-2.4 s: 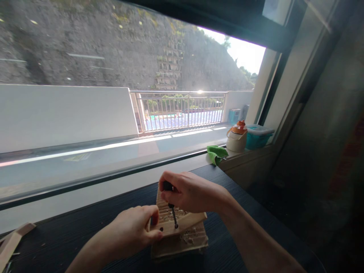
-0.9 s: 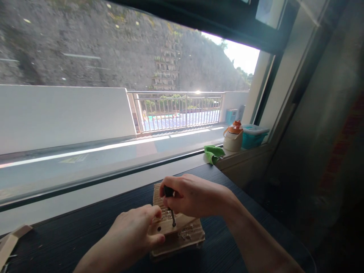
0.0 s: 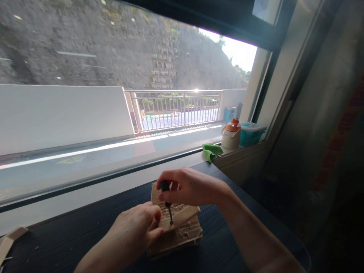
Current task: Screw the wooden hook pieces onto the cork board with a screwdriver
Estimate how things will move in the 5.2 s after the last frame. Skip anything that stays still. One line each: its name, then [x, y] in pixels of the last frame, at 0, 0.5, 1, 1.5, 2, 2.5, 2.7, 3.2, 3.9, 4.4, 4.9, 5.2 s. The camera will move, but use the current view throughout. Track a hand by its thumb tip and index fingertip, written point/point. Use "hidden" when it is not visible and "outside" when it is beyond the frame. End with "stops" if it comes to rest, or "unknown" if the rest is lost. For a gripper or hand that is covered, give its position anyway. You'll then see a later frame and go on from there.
black-handled screwdriver: [168, 201] [167, 202] [170, 193] [171, 190] [170, 193] [172, 191] [171, 190] [174, 189] [173, 190] [172, 193] [173, 192] [174, 188]
wooden hook piece: [175, 220] [175, 219] [176, 208] stops
cork board: [175, 223] [175, 223] [170, 206] stops
left hand: [161, 228]/[158, 230] [161, 228]/[159, 231] [168, 217]/[165, 221] [166, 230]/[170, 204] [166, 225]/[166, 222] [167, 223]/[168, 218] [167, 223]/[168, 218] [167, 223]/[168, 217] [167, 222]/[168, 217] [167, 222]/[168, 218] [167, 222]/[168, 217] [167, 222]/[169, 214]
right hand: [163, 198]/[157, 192] [159, 199]/[158, 191] [161, 189]/[161, 186] [162, 183]/[163, 182] [161, 187]/[155, 187] [164, 182]/[158, 180] [162, 181]/[159, 180] [164, 178]/[170, 180] [163, 180]/[171, 181] [164, 186]/[168, 186] [165, 186]/[169, 185] [168, 174]/[171, 177]

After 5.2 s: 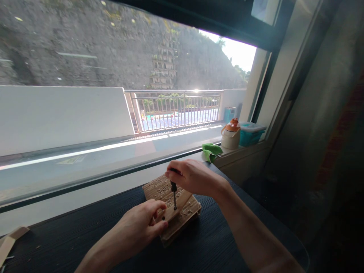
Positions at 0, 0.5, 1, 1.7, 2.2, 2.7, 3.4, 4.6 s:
black-handled screwdriver: [173, 187] [175, 188] [177, 208] [175, 193] [176, 196] [176, 201] [178, 217] [176, 209]
wooden hook piece: [174, 209] [179, 211] [174, 217] [177, 213] [175, 216] [183, 223] [183, 225] [185, 222]
cork board: [171, 206] [174, 209] [175, 212] [175, 210] [175, 211] [183, 223] [184, 225] [179, 221]
left hand: [167, 221]/[168, 213] [165, 224]/[168, 220] [165, 226]/[162, 224] [164, 226]/[162, 224] [168, 230]/[166, 205] [166, 239]/[170, 220] [172, 231]/[167, 238] [173, 232]/[170, 236]
right hand: [167, 174]/[170, 177] [168, 167]/[171, 171] [162, 183]/[165, 182] [168, 187]/[168, 188] [168, 189]/[170, 190] [165, 190]/[169, 189] [162, 191]/[167, 193] [176, 213]/[175, 213]

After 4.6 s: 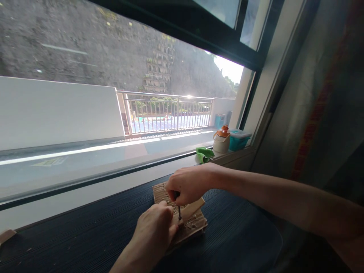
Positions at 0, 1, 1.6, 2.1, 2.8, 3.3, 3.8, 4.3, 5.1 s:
left hand: [174, 224]/[170, 228] [174, 231]/[174, 220] [171, 227]/[171, 226] [172, 226]/[171, 224] [173, 225]/[172, 224] stops
right hand: [179, 204]/[177, 205] [181, 200]/[176, 196] [183, 194]/[180, 196] [183, 195]/[177, 198] [183, 194]/[178, 197] [184, 196]/[180, 196] [178, 196]/[181, 195] [182, 197]/[179, 197] [181, 191]/[180, 193]

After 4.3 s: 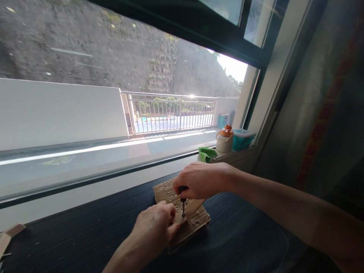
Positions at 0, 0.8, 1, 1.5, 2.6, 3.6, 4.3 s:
black-handled screwdriver: [183, 199] [184, 195] [185, 196] [186, 196] [201, 197] [200, 216] [208, 204]
right hand: [184, 196]/[181, 196] [183, 190]/[182, 192] [179, 192]/[182, 190] [180, 194]/[184, 191] [204, 200]/[202, 202] [208, 221]/[194, 215] [211, 209]/[201, 204]

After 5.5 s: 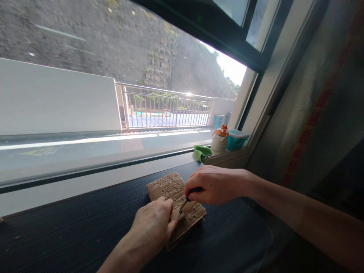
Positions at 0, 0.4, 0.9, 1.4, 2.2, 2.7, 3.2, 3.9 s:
black-handled screwdriver: [188, 197] [188, 197] [187, 197] [185, 196] [181, 194] [183, 199] stops
right hand: [193, 197]/[190, 202] [192, 195]/[189, 200] [192, 196]/[188, 200] [187, 195]/[182, 199] [178, 192]/[177, 190] [185, 196]/[181, 200] [188, 197]/[187, 193] [187, 201]/[186, 197]

